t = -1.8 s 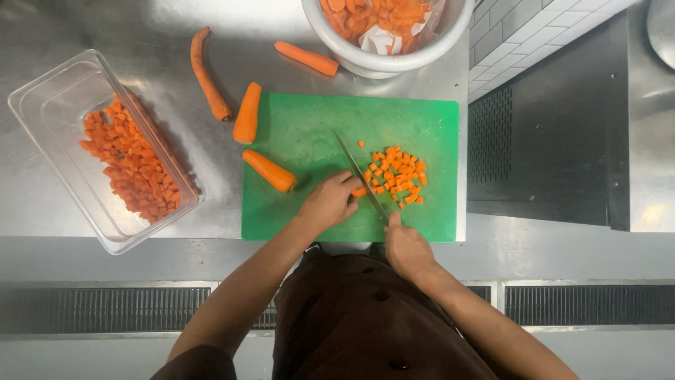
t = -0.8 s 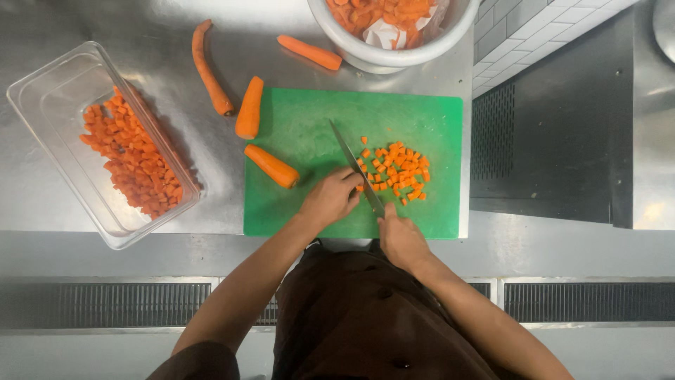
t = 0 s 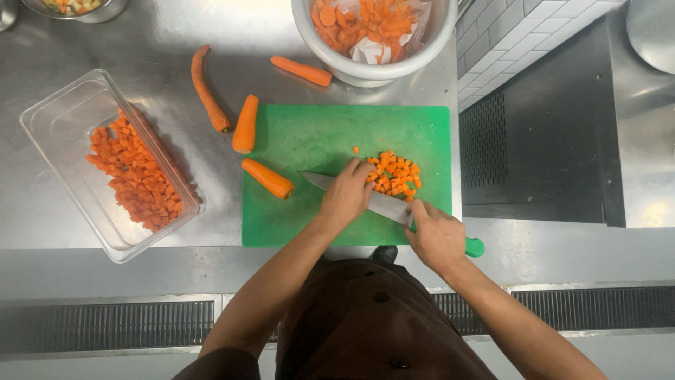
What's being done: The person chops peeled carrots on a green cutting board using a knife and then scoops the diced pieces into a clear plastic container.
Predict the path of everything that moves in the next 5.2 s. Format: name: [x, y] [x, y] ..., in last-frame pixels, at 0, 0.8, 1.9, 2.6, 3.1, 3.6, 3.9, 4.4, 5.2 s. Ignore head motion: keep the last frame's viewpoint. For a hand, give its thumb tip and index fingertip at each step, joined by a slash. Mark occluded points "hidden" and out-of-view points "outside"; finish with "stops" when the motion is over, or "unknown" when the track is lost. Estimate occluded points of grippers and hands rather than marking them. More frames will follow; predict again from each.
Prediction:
chef's knife with green handle: [390, 208] [394, 228] [372, 211] [345, 198] [404, 205] [422, 220] [408, 224] [379, 211] [375, 219]
thick peeled carrot: [268, 178] [267, 178] [309, 192] [304, 188] [305, 190] [306, 192] [314, 182] [310, 182] [313, 196]
left hand: [374, 186]/[371, 174] [277, 193]/[284, 172] [312, 203]/[304, 182] [308, 201]/[299, 179] [340, 161]/[338, 149] [340, 155]/[323, 120] [314, 177]/[291, 164] [310, 198]/[296, 181] [302, 202]/[299, 188]
right hand: [405, 229]/[413, 212] [415, 245]/[424, 241] [403, 240]/[409, 230] [368, 221]/[372, 214] [408, 230]/[414, 230] [425, 243]/[433, 249] [416, 246]/[423, 243] [403, 239]/[410, 230] [407, 245]/[411, 236]

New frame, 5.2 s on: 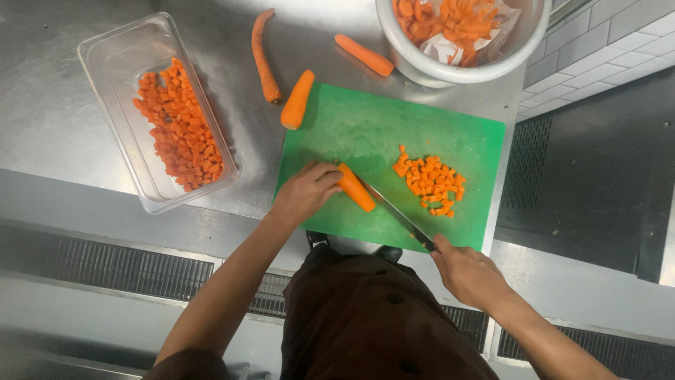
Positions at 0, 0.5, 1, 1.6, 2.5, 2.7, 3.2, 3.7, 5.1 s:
chef's knife with green handle: [407, 224] [404, 220] [398, 208] [370, 198] [400, 201] [387, 205] [393, 211] [390, 219] [368, 201]
thick peeled carrot: [354, 188] [356, 188] [358, 183] [358, 187] [337, 173] [351, 178] [352, 176] stops
left hand: [340, 191]/[340, 176] [342, 190]/[344, 175] [344, 188]/[346, 172] [343, 192]/[348, 175] [345, 190]/[337, 174] [349, 192]/[351, 176] [351, 195]/[355, 184] [350, 194]/[358, 181] [362, 215]/[358, 161]
right hand: [435, 256]/[440, 248] [438, 254]/[443, 248] [438, 238]/[428, 214] [395, 221]/[390, 207] [413, 222]/[418, 212] [402, 228]/[407, 220] [412, 241]/[418, 233] [411, 250]/[418, 246] [380, 225]/[385, 212]

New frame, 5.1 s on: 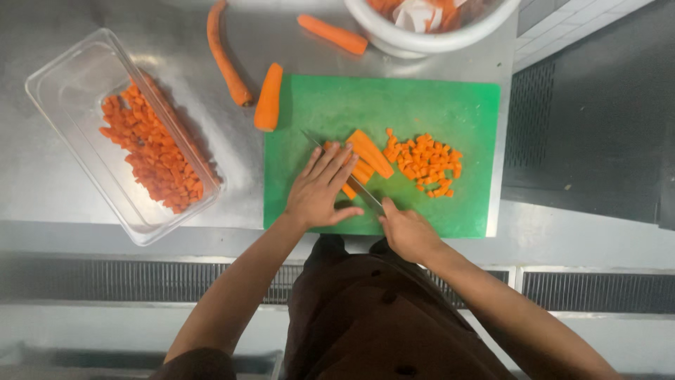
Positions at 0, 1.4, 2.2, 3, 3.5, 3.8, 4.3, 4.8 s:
chef's knife with green handle: [367, 196] [439, 199] [437, 207] [457, 224] [422, 179] [422, 186] [413, 184] [410, 179]
thick peeled carrot: [348, 171] [309, 148] stops
lengthwise carrot slab: [371, 153] [411, 179] [400, 176] [398, 176] [393, 180] stops
left hand: [362, 213]/[351, 156] [385, 175]/[398, 163] [378, 175]/[377, 162] [375, 177]/[380, 165] [373, 190]/[374, 175] [377, 187]/[377, 171] [380, 186]/[380, 171] [381, 185]/[382, 171]
right hand: [382, 220]/[386, 205] [449, 220]/[452, 212] [469, 238]/[465, 221] [491, 255]/[491, 243] [434, 208]/[439, 199] [434, 218]/[440, 206] [426, 215]/[434, 208] [426, 211]/[433, 199]

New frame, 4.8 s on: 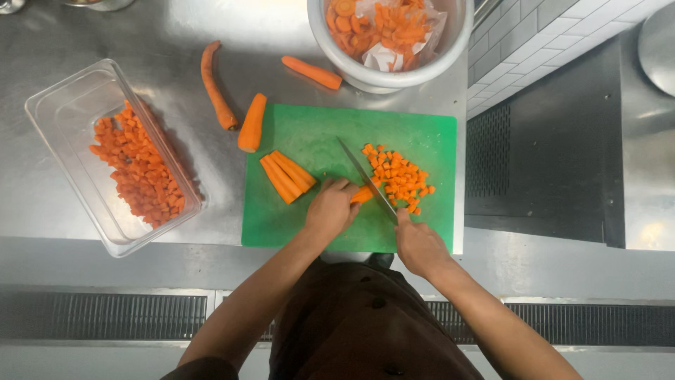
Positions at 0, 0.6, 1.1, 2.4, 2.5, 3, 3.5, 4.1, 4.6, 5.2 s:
chef's knife with green handle: [383, 201] [383, 204] [378, 199] [367, 202] [369, 202] [394, 219] [395, 225] [387, 226] [376, 220] [409, 220]
left hand: [356, 207]/[356, 194] [358, 209]/[359, 191] [360, 206]/[361, 191] [358, 205]/[359, 198] [359, 203]/[359, 195] [309, 206]/[317, 177] [346, 169]/[342, 169] [338, 198]/[342, 191] [339, 196]/[342, 188] [339, 203]/[359, 186]
right hand: [400, 229]/[405, 218] [398, 227]/[403, 222] [395, 227]/[400, 220] [380, 229]/[387, 218] [381, 226]/[388, 221] [404, 242]/[409, 233] [403, 244]/[410, 236] [405, 254]/[412, 240] [396, 244]/[399, 240] [416, 242]/[420, 234]

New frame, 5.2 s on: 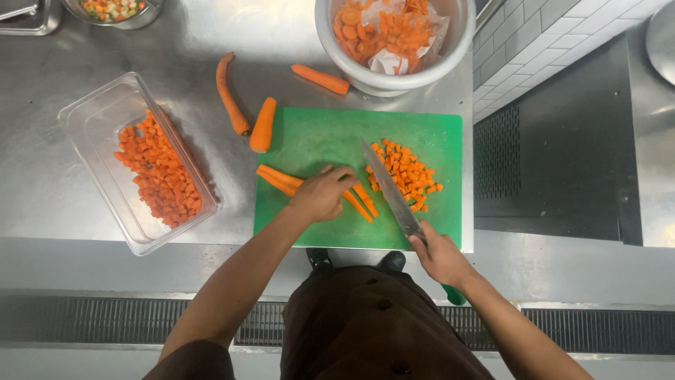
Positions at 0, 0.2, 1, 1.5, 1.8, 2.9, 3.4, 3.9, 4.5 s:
chef's knife with green handle: [405, 217] [390, 215] [386, 203] [375, 196] [373, 193] [369, 198] [368, 191] [368, 200] [364, 203]
lengthwise carrot slab: [360, 199] [347, 203] [347, 194] [345, 194] [347, 193] [350, 196] [353, 195] [350, 195] [349, 199]
left hand: [336, 201]/[355, 184] [329, 216]/[331, 197] [341, 212]/[334, 191] [342, 209]/[336, 194] [344, 208]/[338, 193] [356, 205]/[350, 189] [350, 205]/[348, 197] [349, 204]/[348, 195] [351, 205]/[354, 196]
right hand: [411, 238]/[416, 230] [400, 238]/[405, 229] [401, 230]/[407, 223] [392, 224]/[399, 219] [387, 223]/[393, 216] [383, 225]/[389, 220] [380, 212]/[386, 208] [379, 223]/[386, 217] [376, 233]/[383, 225]

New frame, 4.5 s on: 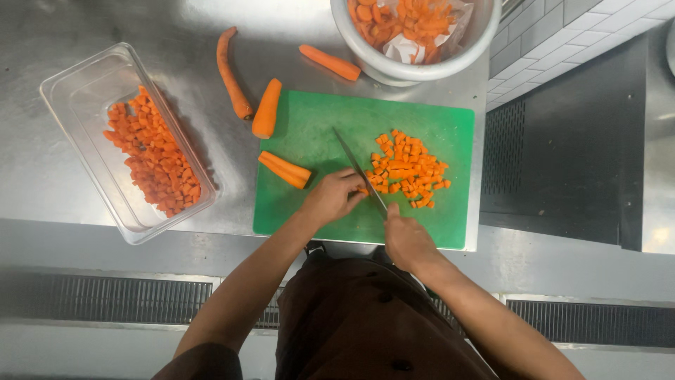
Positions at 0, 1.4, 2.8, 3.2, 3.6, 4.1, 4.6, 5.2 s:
chef's knife with green handle: [376, 195] [400, 213] [398, 216] [383, 213] [374, 217] [370, 224] stops
thick peeled carrot: [285, 170] [285, 170] [326, 187] [347, 191] stops
left hand: [364, 197]/[367, 188] [356, 183]/[347, 173] [315, 194]/[321, 179] [330, 197]/[336, 183] [327, 205]/[339, 159] [325, 204]/[337, 156] [329, 202]/[340, 153] [323, 204]/[342, 158]
right hand: [387, 226]/[394, 219] [408, 234]/[416, 229] [410, 239]/[415, 231] [401, 240]/[407, 230] [395, 245]/[400, 238] [391, 256]/[392, 246] [389, 250]/[392, 242] [380, 255]/[388, 242]

